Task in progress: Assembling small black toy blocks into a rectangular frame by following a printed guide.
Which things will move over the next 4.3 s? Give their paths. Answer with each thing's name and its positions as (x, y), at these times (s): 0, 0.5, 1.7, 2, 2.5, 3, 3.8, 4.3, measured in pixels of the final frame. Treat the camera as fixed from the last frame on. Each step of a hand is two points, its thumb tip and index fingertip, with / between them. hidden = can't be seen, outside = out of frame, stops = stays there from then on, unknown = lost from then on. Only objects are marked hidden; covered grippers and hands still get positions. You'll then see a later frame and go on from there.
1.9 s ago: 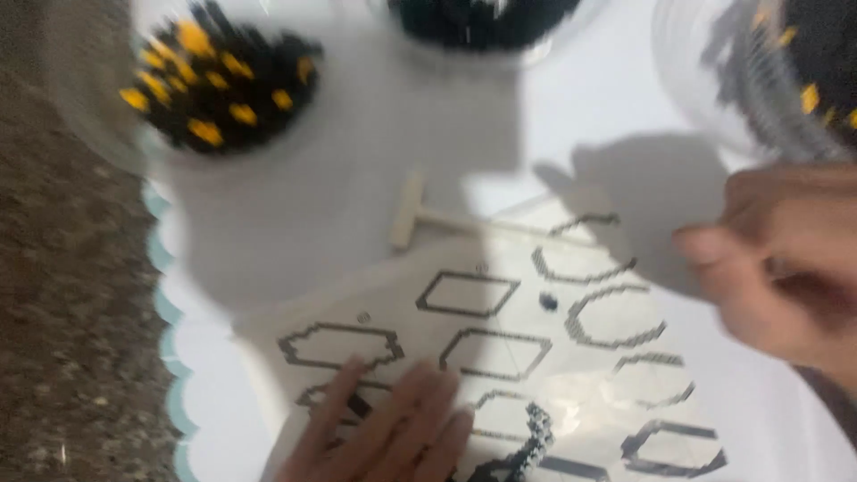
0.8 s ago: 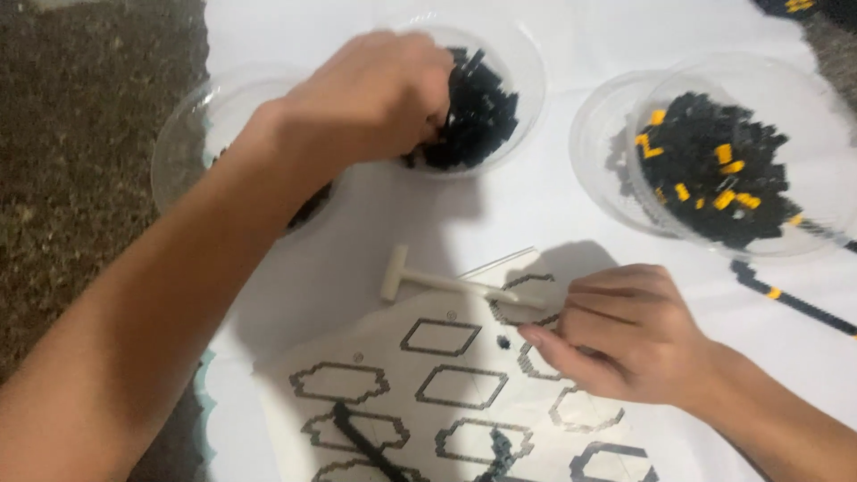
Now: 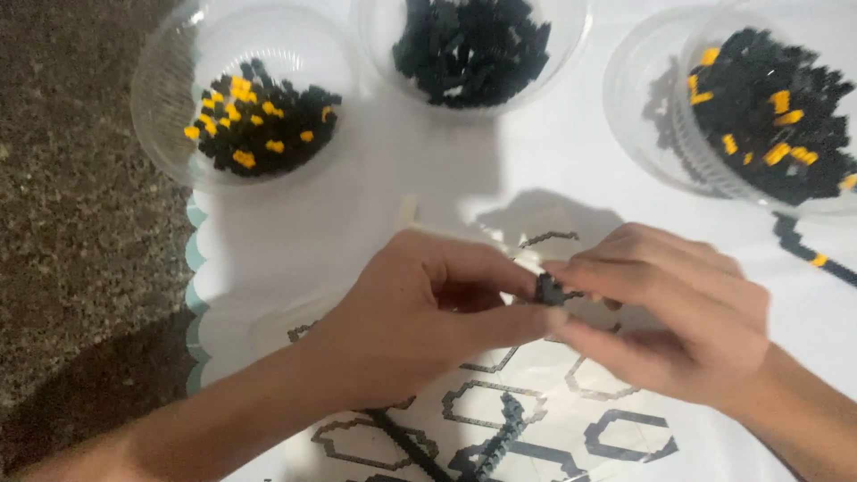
long black brick: (552, 287) (551, 298) (562, 217) stops
small black brick: (544, 291) (511, 301) hidden hidden (462, 383) (463, 392) (462, 388) (453, 381)
left hand: (553, 313)/(561, 311) (517, 315)/(524, 313) (472, 387)/(467, 372) (472, 383)/(467, 379) (461, 383)/(442, 387) (462, 389)/(440, 401) (453, 392)/(450, 388) (471, 377)/(454, 385)
right hand: (543, 315)/(557, 270) (548, 321)/(542, 278) (569, 268)/(590, 306) (564, 268)/(594, 303) (636, 298)/(640, 277) (631, 278)/(637, 298) (553, 410)/(582, 364) (493, 433)/(526, 395)

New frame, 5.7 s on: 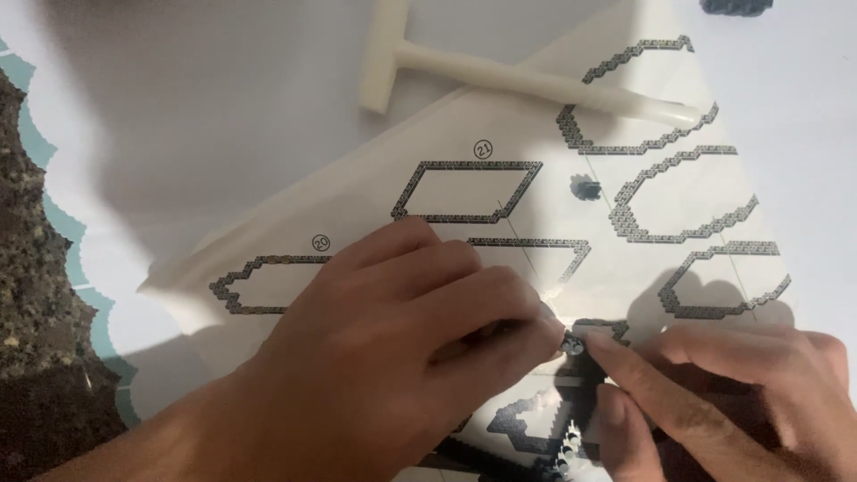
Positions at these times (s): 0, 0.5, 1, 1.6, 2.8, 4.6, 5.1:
black block frame assembly: (552, 462) (551, 462) (552, 464) (552, 463) (550, 464) (366, 454) (368, 462)
small black brick: (516, 328) (518, 324) (519, 329) (520, 328) (518, 324) hidden (549, 409)
left hand: (546, 323)/(538, 339) (544, 331)/(545, 342) (547, 332)/(548, 337) (548, 320)/(542, 337) (541, 318)/(541, 332) (400, 473)/(418, 416) outside
right hand: (608, 376)/(595, 338) (607, 349)/(591, 342) (603, 341)/(587, 342) (605, 336)/(592, 338) (622, 358)/(595, 341) unknown

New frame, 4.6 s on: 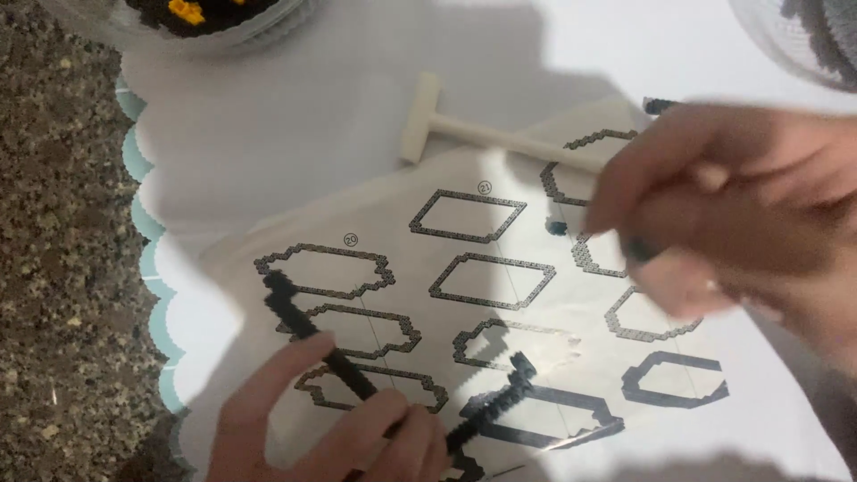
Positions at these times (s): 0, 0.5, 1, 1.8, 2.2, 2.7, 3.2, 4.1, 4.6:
black block frame assembly: (382, 406) (386, 406) (351, 398) (359, 464) (352, 467) (357, 450) (364, 441) (370, 435) (374, 432)
small black brick: hidden (522, 376) (506, 365) (573, 398) (537, 376) (526, 384) (526, 384) (526, 385) (527, 377)
left hand: (406, 420)/(423, 382) outside/(425, 436) (191, 414)/(265, 352) (605, 387)/(617, 321) (606, 379)/(622, 312) (580, 344)/(597, 289) (560, 349)/(579, 298) (548, 369)/(564, 326) (560, 378)/(569, 337)

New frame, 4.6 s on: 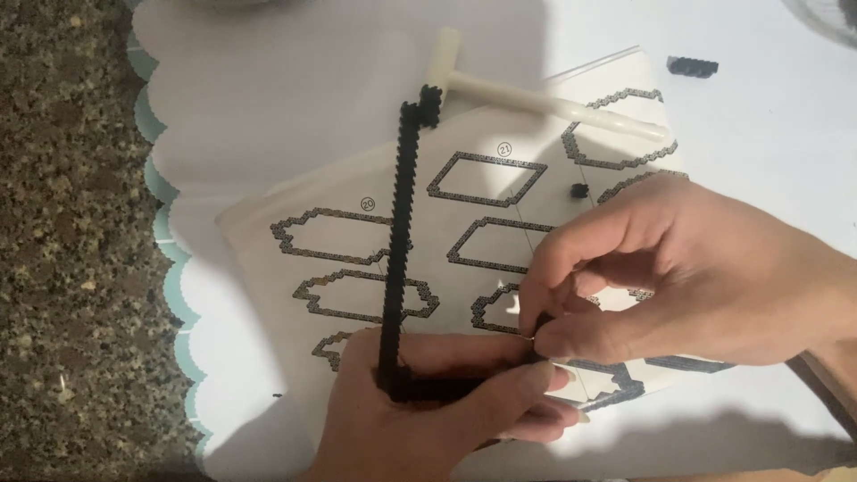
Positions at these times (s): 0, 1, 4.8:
left hand: (582, 315)/(588, 283) (538, 373)/(546, 340) unknown
right hand: (540, 323)/(525, 326) (551, 315)/(530, 322) (669, 323)/(622, 282)

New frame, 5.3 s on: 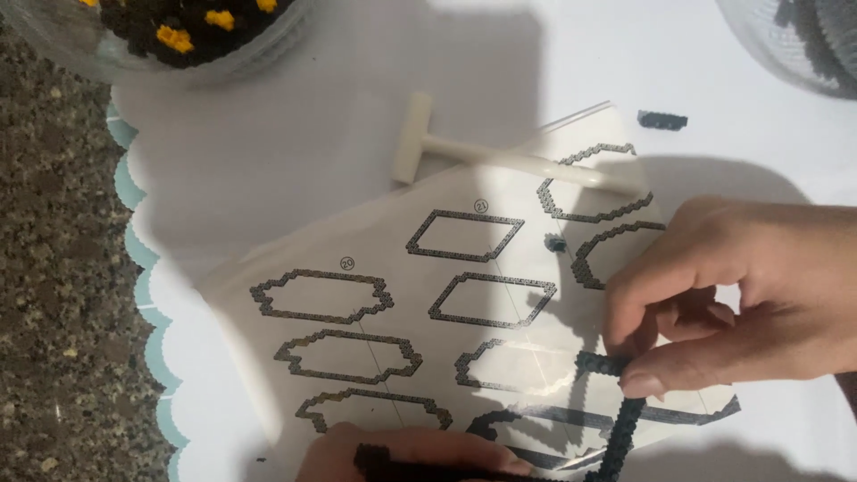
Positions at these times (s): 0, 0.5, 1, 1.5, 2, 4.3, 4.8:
black block frame assembly: (603, 471) (607, 471) (601, 477) (638, 474) (629, 476) (554, 395) (554, 395)
small black brick: (599, 364) (615, 374) (631, 407) (618, 380) (622, 375) (549, 306) (549, 306)
left hand: outside/(507, 458) outside/(501, 463) (548, 472)/(558, 436) (549, 481)/(556, 445) (542, 473)/(550, 436) unknown
right hand: (628, 394)/(630, 383) (661, 409)/(644, 389) (689, 424)/(666, 405) (680, 407)/(669, 392) (657, 396)/(664, 388) outside (575, 435)/(576, 407)

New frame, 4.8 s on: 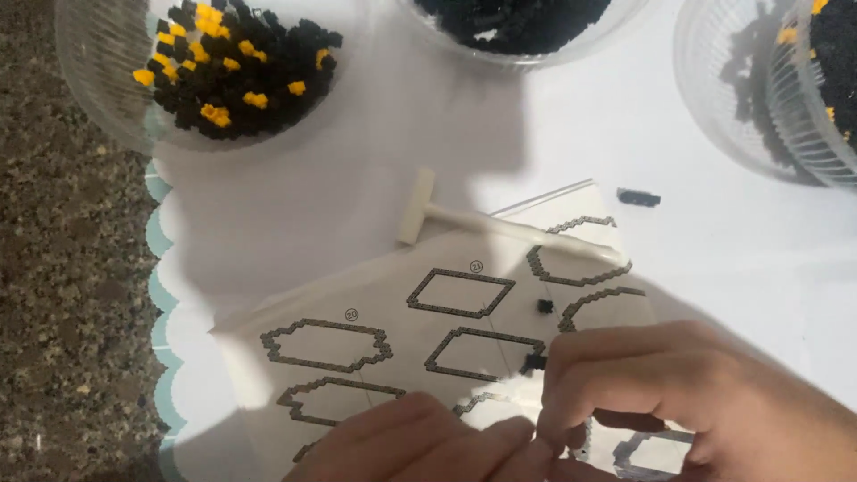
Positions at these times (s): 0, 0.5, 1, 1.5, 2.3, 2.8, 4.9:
black block frame assembly: (536, 364) (551, 481) outside (591, 481) (541, 478) (535, 476) hidden
small black brick: (536, 361) (549, 361) (584, 410) (561, 416) (538, 369) (539, 363) hidden
small black brick: hidden (473, 422) (482, 379) (490, 388) (489, 368) (497, 371) (500, 380)
left hand: (548, 464)/(547, 442) (486, 432)/(493, 402) (555, 367)/(560, 326) (525, 387)/(528, 348) (471, 371)/(500, 348) (471, 374)/(499, 320) (475, 383)/(495, 346)
right hand: outside/(561, 464) (574, 393)/(593, 343) (604, 380)/(615, 360) (579, 375)/(564, 346) (553, 388)/(521, 364) (550, 378)/(524, 370) unknown

